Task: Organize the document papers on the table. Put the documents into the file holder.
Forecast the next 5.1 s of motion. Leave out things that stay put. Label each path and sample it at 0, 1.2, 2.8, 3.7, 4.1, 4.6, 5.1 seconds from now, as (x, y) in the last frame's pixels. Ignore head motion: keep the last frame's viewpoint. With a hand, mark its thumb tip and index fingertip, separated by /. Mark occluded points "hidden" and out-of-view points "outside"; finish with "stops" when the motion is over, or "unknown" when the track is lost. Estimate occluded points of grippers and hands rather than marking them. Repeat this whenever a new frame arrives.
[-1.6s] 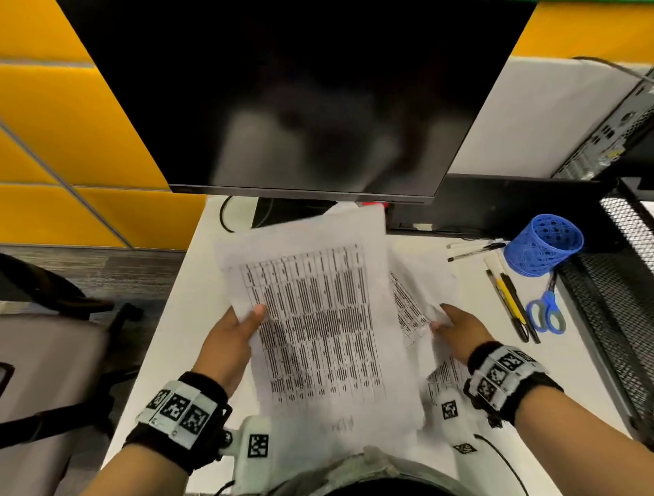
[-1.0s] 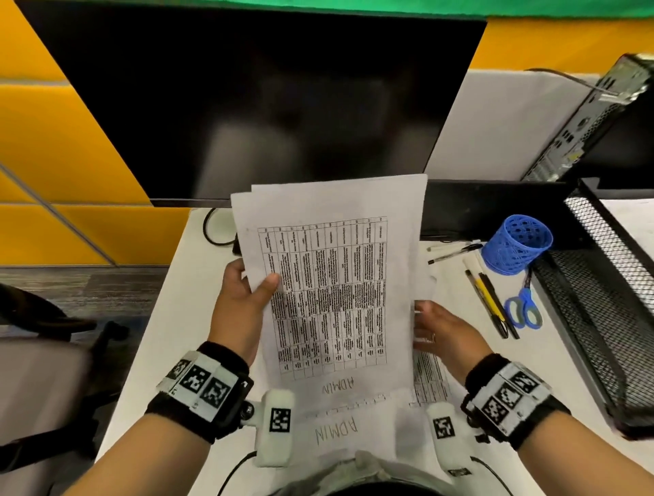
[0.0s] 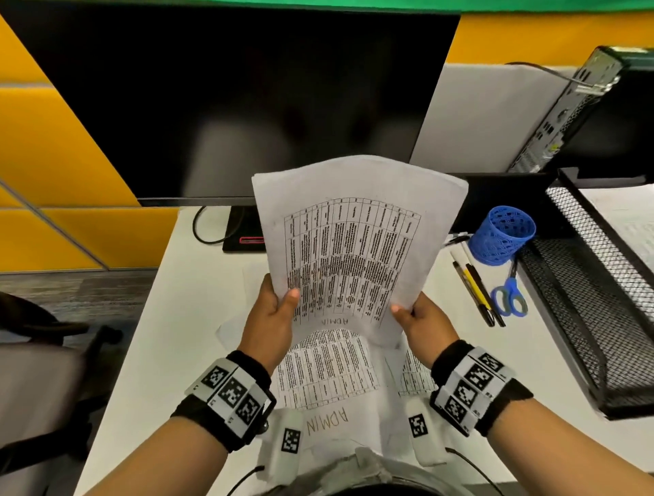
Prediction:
first stack of printed sheets marked ADMIN: (349, 261) hidden hidden (587, 302) stops
second stack of printed sheets marked ADMIN: (322, 366) (322, 366) (322, 366) (322, 366) (325, 337) (324, 353) (330, 371)

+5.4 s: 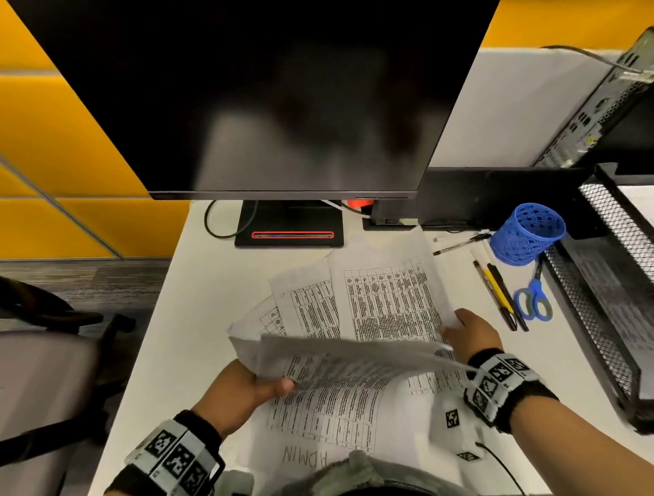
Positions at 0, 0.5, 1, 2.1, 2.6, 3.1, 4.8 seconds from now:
second stack of printed sheets marked ADMIN: (345, 368) (343, 319) (365, 256) (373, 261) (432, 290) hidden hidden
left hand: (295, 383)/(295, 360) (296, 311)/(293, 293) (294, 264)/(266, 226) (313, 292)/(323, 279) (398, 357)/(393, 352) unknown
right hand: (444, 328)/(452, 326) (437, 322)/(429, 314) (419, 272)/(414, 246) (427, 309)/(421, 292) (518, 354)/(499, 340) unknown

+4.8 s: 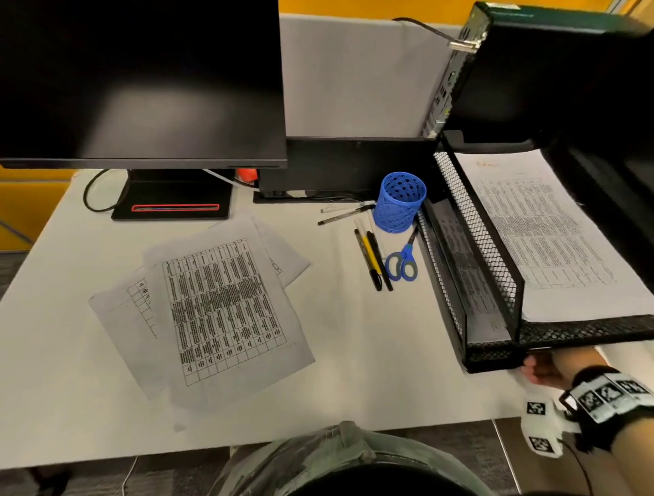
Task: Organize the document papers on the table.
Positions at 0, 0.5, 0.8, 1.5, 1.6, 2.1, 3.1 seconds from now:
third stack of printed sheets: (220, 309) (220, 309) (220, 309) (243, 300) (241, 300) (244, 259) (210, 220)

